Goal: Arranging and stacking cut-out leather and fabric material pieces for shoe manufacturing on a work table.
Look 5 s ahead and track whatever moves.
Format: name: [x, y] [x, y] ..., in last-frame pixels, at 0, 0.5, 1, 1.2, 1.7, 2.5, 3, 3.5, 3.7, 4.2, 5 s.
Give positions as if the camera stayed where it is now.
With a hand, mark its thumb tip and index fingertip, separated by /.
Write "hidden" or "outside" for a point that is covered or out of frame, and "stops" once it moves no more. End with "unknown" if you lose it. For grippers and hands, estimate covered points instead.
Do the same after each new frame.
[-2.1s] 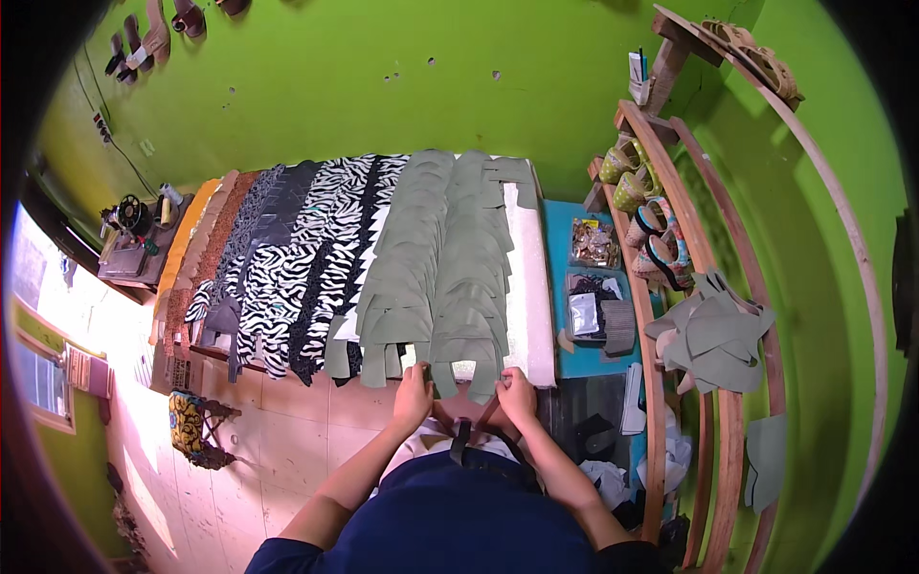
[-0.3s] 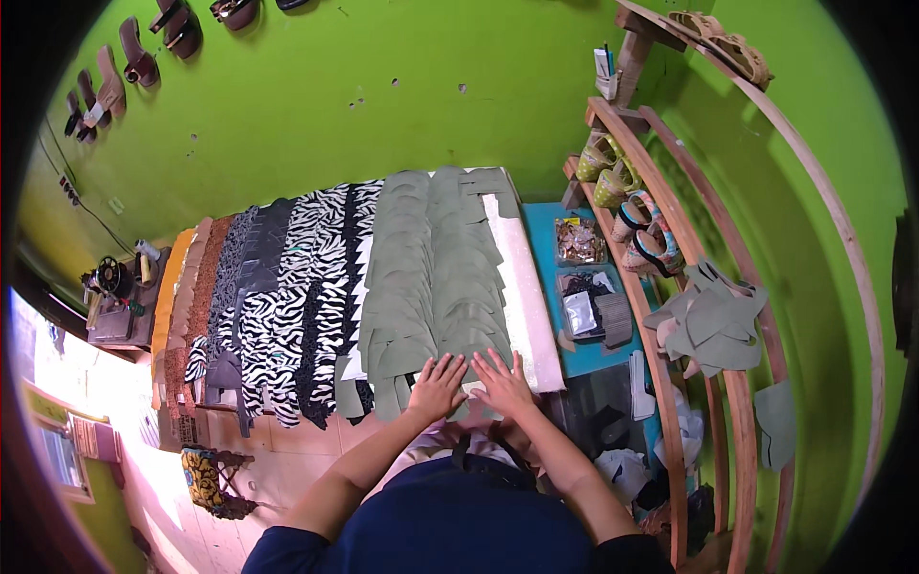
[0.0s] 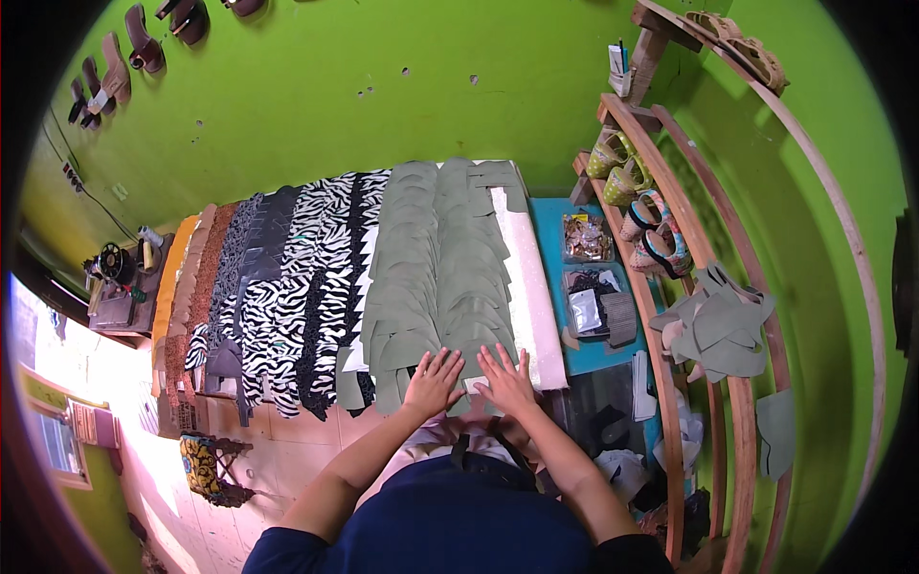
left hand: [464, 392]/[462, 360] [396, 378]/[382, 359] [398, 373]/[385, 360] [395, 370]/[388, 362] [399, 376]/[392, 372] [385, 348]/[376, 342] [389, 337]/[382, 332] [391, 334]/[385, 318] [381, 330]/[378, 318] stops
right hand: [477, 385]/[481, 354] [431, 361]/[427, 346] [421, 359]/[419, 350] [419, 352]/[413, 342] [430, 363]/[424, 359] [420, 327]/[417, 310] [419, 329]/[415, 322] [417, 321]/[413, 315] [411, 311]/[408, 305] [399, 311]/[399, 308] [403, 311]/[404, 304]

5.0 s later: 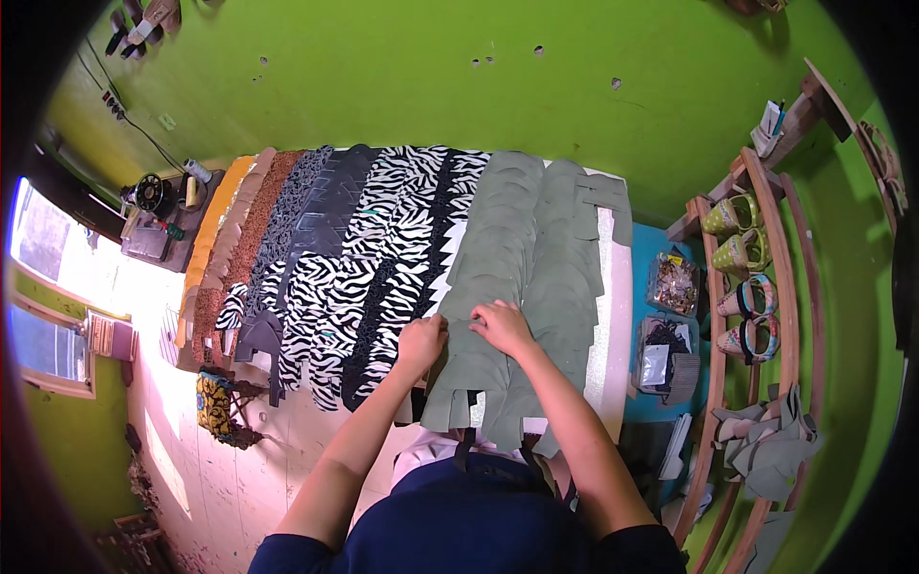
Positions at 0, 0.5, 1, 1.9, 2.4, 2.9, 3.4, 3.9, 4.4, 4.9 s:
left hand: [446, 332]/[440, 329] [442, 322]/[438, 318] [447, 320]/[442, 316] [444, 317]/[444, 314] [449, 309]/[451, 301] [453, 311]/[452, 304] [477, 341]/[480, 325] [530, 398]/[539, 386] [699, 430]/[713, 418] [790, 438]/[802, 427]
right hand: [475, 324]/[477, 316] [480, 308]/[480, 300] [480, 306]/[479, 306] [479, 304]/[479, 301] [478, 298]/[478, 292] [480, 301]/[478, 293] [495, 335]/[497, 324] [548, 399]/[552, 394] [722, 443]/[730, 439] [802, 436]/[807, 438]

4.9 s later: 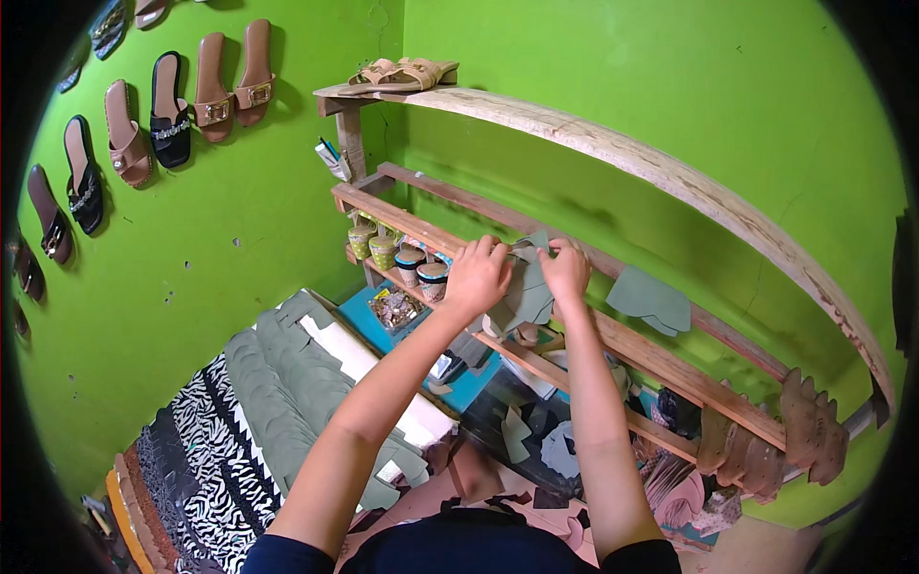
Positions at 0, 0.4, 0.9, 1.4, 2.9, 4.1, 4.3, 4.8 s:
green U-shaped leather piece: [528, 258] [535, 253] [534, 235] [490, 224] [345, 358] [310, 326] stops
left hand: [506, 267]/[503, 252] [509, 254]/[504, 242] [501, 236]/[491, 233] [437, 213]/[437, 216] [329, 371]/[325, 371] [297, 342]/[293, 343] [304, 342]/[294, 332] [336, 358]/[326, 346]
right hand: [540, 250]/[551, 244] [544, 231]/[545, 230] [553, 201]/[546, 203] [507, 186]/[499, 187] [355, 348]/[354, 348] [318, 316]/[319, 312] [318, 324]/[317, 312] [335, 347]/[336, 343]

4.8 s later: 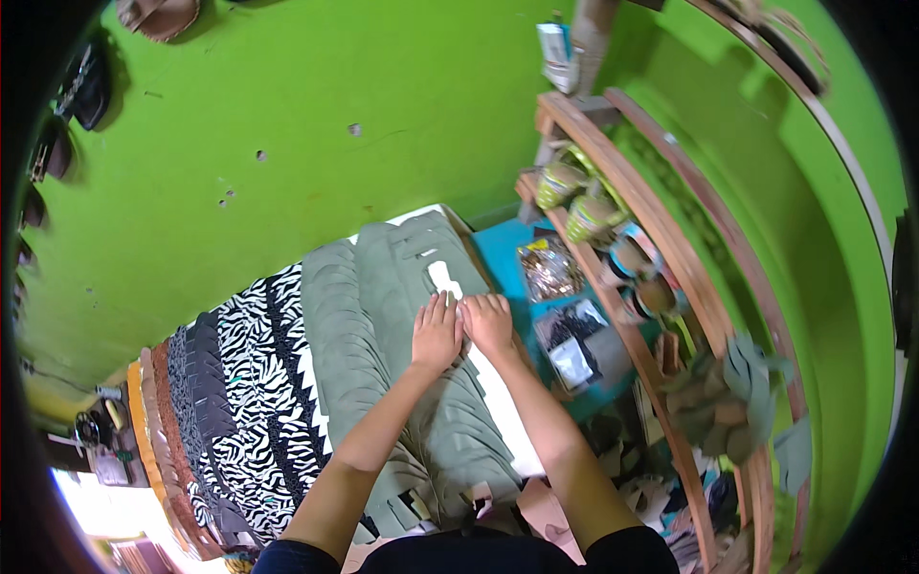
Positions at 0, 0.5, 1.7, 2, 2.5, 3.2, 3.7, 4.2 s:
black curved leather piece: hidden hidden [672, 521] [664, 527] [625, 529] [556, 456] [471, 378] [440, 295]
left hand: [461, 322]/[452, 298] [586, 469]/[592, 452] [638, 509]/[645, 497] [639, 514]/[634, 506] [601, 511]/[601, 506] [525, 454]/[523, 443] [443, 383]/[435, 376] [418, 314]/[410, 313]
right hand: [464, 307]/[467, 302] [594, 460]/[597, 462] [662, 522]/[671, 519] [656, 530]/[660, 526] [615, 536]/[636, 524] [566, 456]/[574, 441] [493, 379]/[497, 369] [464, 295]/[472, 279]

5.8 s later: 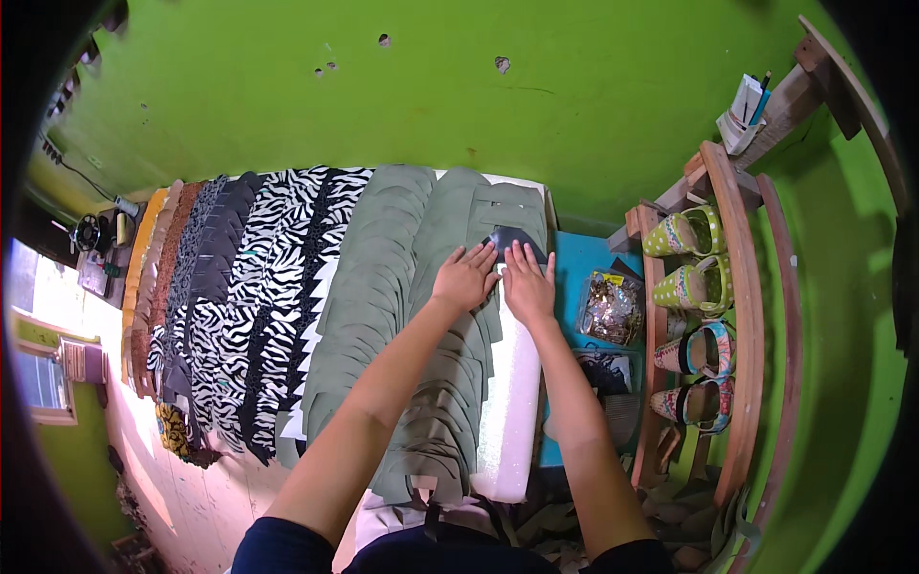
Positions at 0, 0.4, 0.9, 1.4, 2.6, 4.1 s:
left hand: [495, 274]/[493, 251] [425, 332]/[422, 311] [387, 417]/[388, 404] [397, 446]/[392, 436] [402, 404]/[394, 386] [407, 349]/[404, 345]
right hand: [506, 271]/[510, 248] [477, 327]/[481, 308] [480, 414]/[492, 392] [470, 442]/[494, 420] [470, 403]/[491, 382] [492, 353]/[497, 355]

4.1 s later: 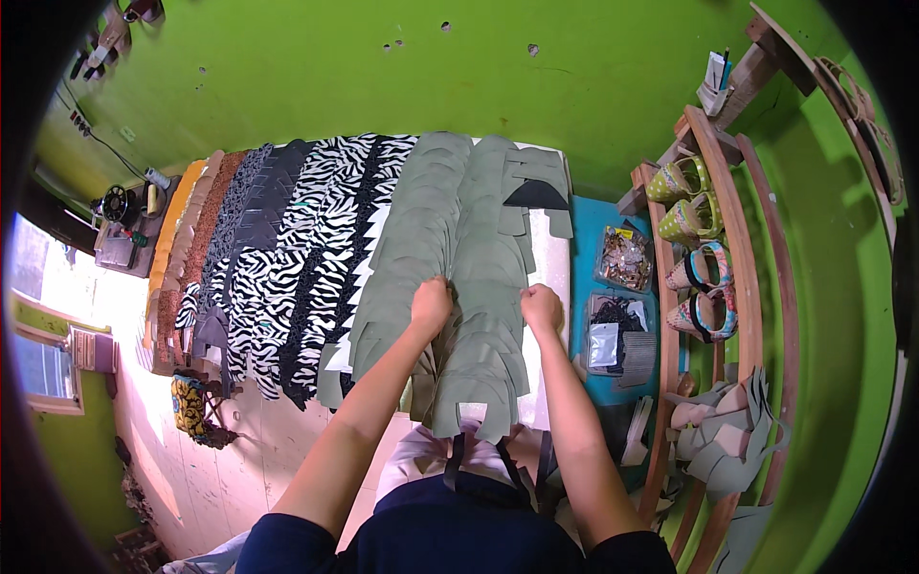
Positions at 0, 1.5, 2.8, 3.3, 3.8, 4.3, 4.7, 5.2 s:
left hand: [448, 289]/[445, 287] [441, 252]/[437, 250] [384, 355]/[376, 336] [375, 332]/[369, 321] [375, 304]/[370, 297] [375, 297]/[371, 295] [376, 294]/[374, 293] [374, 275]/[372, 277]
right hand: [524, 291]/[528, 295] [527, 259]/[538, 247] [438, 346]/[447, 343] [440, 335]/[451, 327] [443, 290]/[457, 276] [442, 292]/[457, 293] [446, 300]/[458, 300] [452, 287]/[462, 283]

